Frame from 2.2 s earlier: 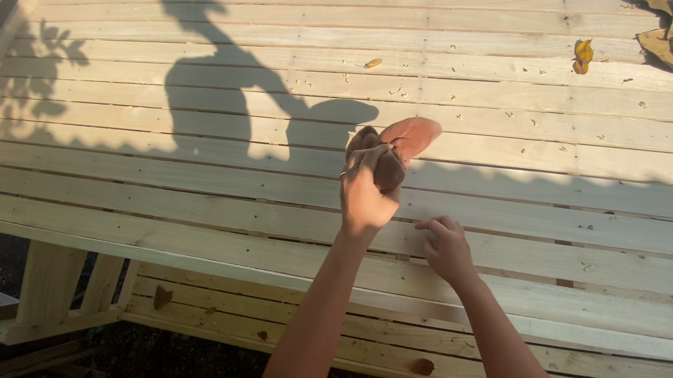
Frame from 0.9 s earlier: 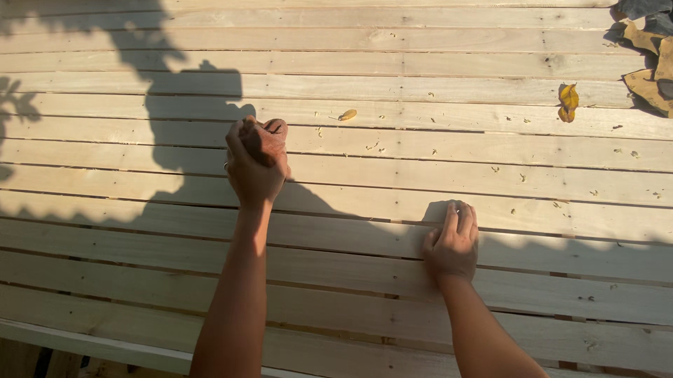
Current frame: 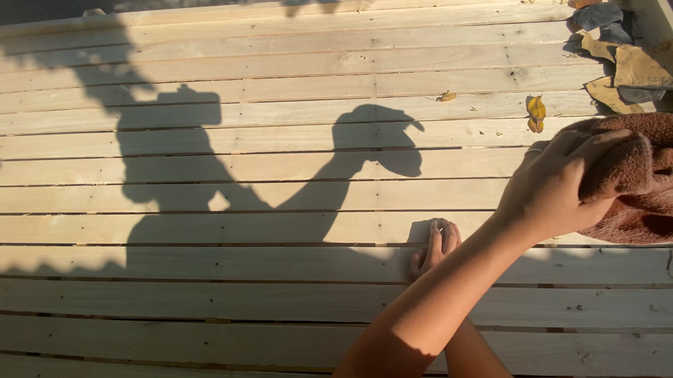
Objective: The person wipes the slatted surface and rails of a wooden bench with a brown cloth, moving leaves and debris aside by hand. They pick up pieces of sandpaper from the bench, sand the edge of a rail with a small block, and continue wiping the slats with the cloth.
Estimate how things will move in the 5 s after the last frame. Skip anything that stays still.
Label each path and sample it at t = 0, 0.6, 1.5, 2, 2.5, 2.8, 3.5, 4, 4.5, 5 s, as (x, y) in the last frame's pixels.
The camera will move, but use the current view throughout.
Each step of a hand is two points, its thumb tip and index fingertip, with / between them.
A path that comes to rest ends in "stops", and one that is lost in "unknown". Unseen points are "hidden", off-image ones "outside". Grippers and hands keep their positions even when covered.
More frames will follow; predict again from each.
brown cloth: (629, 178) (347, 111) (316, 130) (362, 77) (281, 164) (281, 164) (288, 166) (502, 205) (276, 214) (435, 209)
left hand: (607, 186)/(609, 143) (381, 150)/(371, 129) (361, 146)/(354, 123) (368, 98)/(382, 69) (367, 127)/(361, 126) (362, 119)/(359, 114) (323, 127)/(311, 107) (503, 182)/(490, 184) (276, 214)/(257, 205) (465, 242)/(454, 217)
right hand: (421, 251)/(436, 223) (407, 257)/(422, 228) (403, 259)/(418, 229) (402, 257)/(417, 227) (401, 263)/(418, 232) (401, 263)/(418, 233) (407, 259)/(423, 228) (411, 255)/(428, 224) (411, 241)/(419, 218) (553, 370)/(545, 357)

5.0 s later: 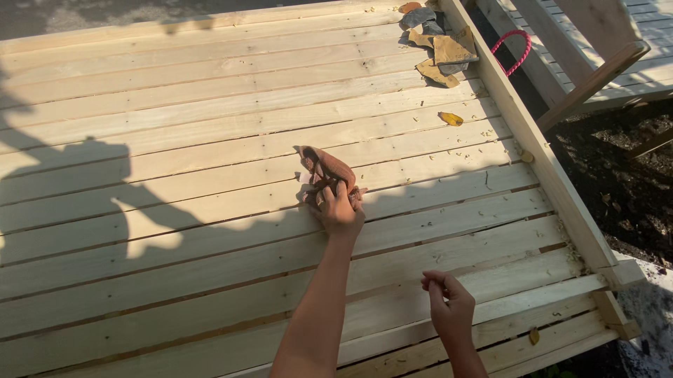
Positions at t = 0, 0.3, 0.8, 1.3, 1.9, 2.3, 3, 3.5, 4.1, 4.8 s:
brown cloth: (329, 178) (535, 242) (354, 281) (489, 227) (572, 182) (541, 181) (556, 134) (558, 192) (544, 214) (559, 236)
left hand: (358, 201)/(344, 182) (528, 245)/(517, 223) (308, 251)/(298, 244) (377, 238)/(356, 220) (371, 244)/(353, 225) (357, 234)/(339, 218) (370, 237)/(348, 214) (367, 235)/(344, 212) (352, 230)/(329, 210) (544, 293)/(520, 238)
right hand: (433, 279)/(427, 271) (529, 275)/(551, 260) (384, 301)/(370, 282) (497, 251)/(504, 224) (533, 219)/(546, 197) (530, 193)/(535, 167) (545, 151)/(556, 123) (559, 208)/(568, 189) (566, 227)/(562, 214) (565, 233)/(579, 224)

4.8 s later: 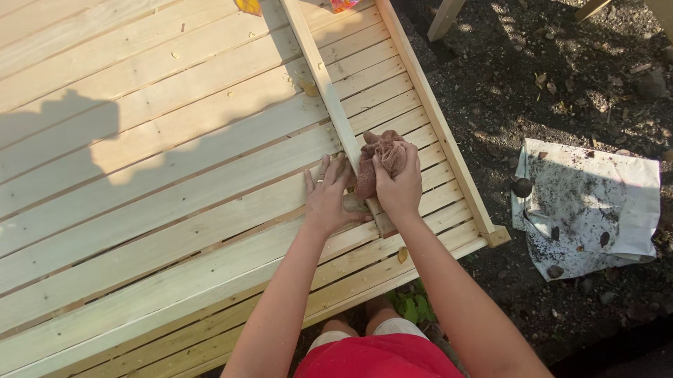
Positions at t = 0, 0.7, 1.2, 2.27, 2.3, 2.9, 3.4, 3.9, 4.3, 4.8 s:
left hand: (369, 223)/(348, 166) (373, 220)/(370, 212) (362, 129)/(354, 125) (353, 227)/(362, 220) (352, 227)/(363, 220) (376, 250)/(377, 246) (362, 192)/(344, 148) (343, 200)/(345, 192) (351, 195)/(357, 187) (345, 199)/(354, 191)
right hand: (375, 157)/(394, 143) (377, 156)/(397, 145) (387, 153)/(408, 141) (388, 156)/(408, 145) stops

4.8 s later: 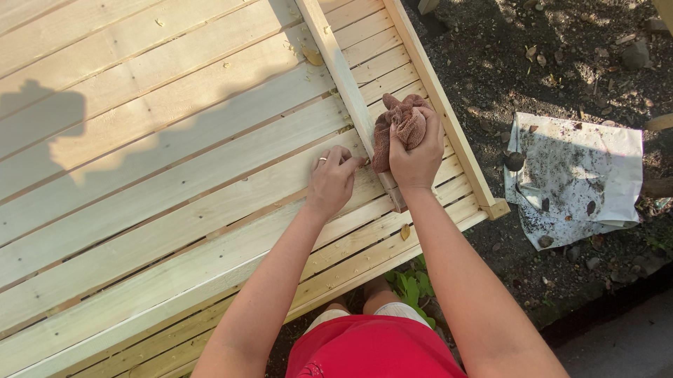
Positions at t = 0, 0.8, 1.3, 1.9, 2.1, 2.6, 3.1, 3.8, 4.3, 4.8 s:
left hand: (352, 172)/(361, 164) (346, 177)/(356, 167) (340, 138)/(344, 110) (332, 149)/(348, 135) (337, 149)/(348, 133) (338, 145)/(349, 136) (341, 145)/(350, 134) (348, 187)/(331, 176) (336, 163)/(328, 128) (330, 104)/(303, 67)

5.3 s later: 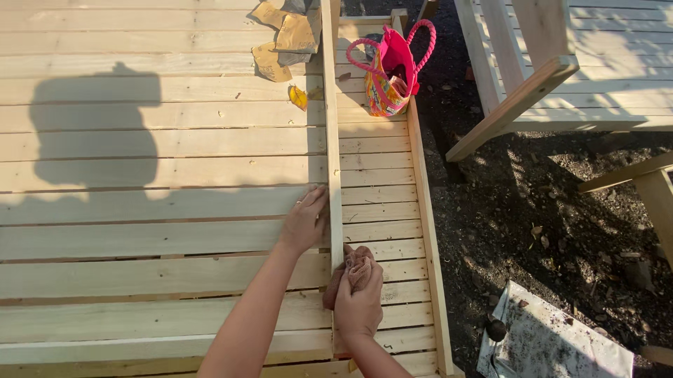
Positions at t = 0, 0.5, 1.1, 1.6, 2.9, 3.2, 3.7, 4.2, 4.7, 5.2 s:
brown cloth: (352, 272) (333, 259) (340, 259) (403, 250) (394, 134) (326, 122) (228, 77) (186, 125) (147, 144) (144, 146)
left hand: (322, 213)/(327, 192) (307, 231)/(313, 226) (313, 229)/(320, 220) (351, 200)/(349, 188) (361, 128)/(375, 122) (286, 128)/(290, 133) (217, 235)/(191, 262) (230, 243)/(202, 273) (231, 242)/(206, 267) (227, 242)/(201, 259)
right hand: (346, 271)/(367, 259) (330, 257)/(350, 243) (335, 256)/(355, 245) (407, 228)/(414, 222) (405, 115)/(377, 119) (342, 111)/(308, 103) (234, 82)/(216, 71) (202, 134)/(172, 121) (164, 154)/(128, 142) (158, 150)/(122, 145)

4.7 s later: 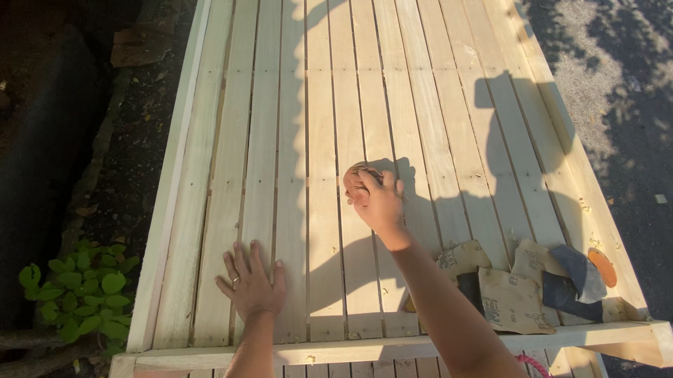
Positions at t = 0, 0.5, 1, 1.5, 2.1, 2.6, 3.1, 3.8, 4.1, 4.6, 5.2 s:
brown cloth: (361, 184) (349, 189) (298, 280) (338, 304) (359, 306) (338, 317) (372, 302) (407, 306) (544, 246) (588, 281) (617, 172)
bunch of tan and grey sandpaper pieces: (500, 292) (500, 292) (500, 292) (500, 292) (500, 292) (500, 292) (500, 292) (500, 292) (495, 297) (525, 284) (479, 256)
left hand: (275, 264)/(252, 243) (274, 262)/(260, 239) (184, 285)/(188, 272) (176, 288)/(169, 274) (183, 289)/(175, 281) (200, 305)/(192, 289) (313, 298)/(307, 279) (311, 298)/(307, 277) (433, 267)/(428, 259) (481, 273)/(447, 238) (419, 246)/(408, 240)
right hand: (355, 197)/(359, 170) (347, 200)/(347, 172) (309, 292)/(303, 270) (330, 297)/(327, 295) (358, 316)/(357, 300) (353, 323)/(348, 305) (386, 304)/(370, 288) (423, 315)/(412, 286) (534, 263)/(551, 252) (571, 293)/(592, 298) (608, 190)/(638, 184)

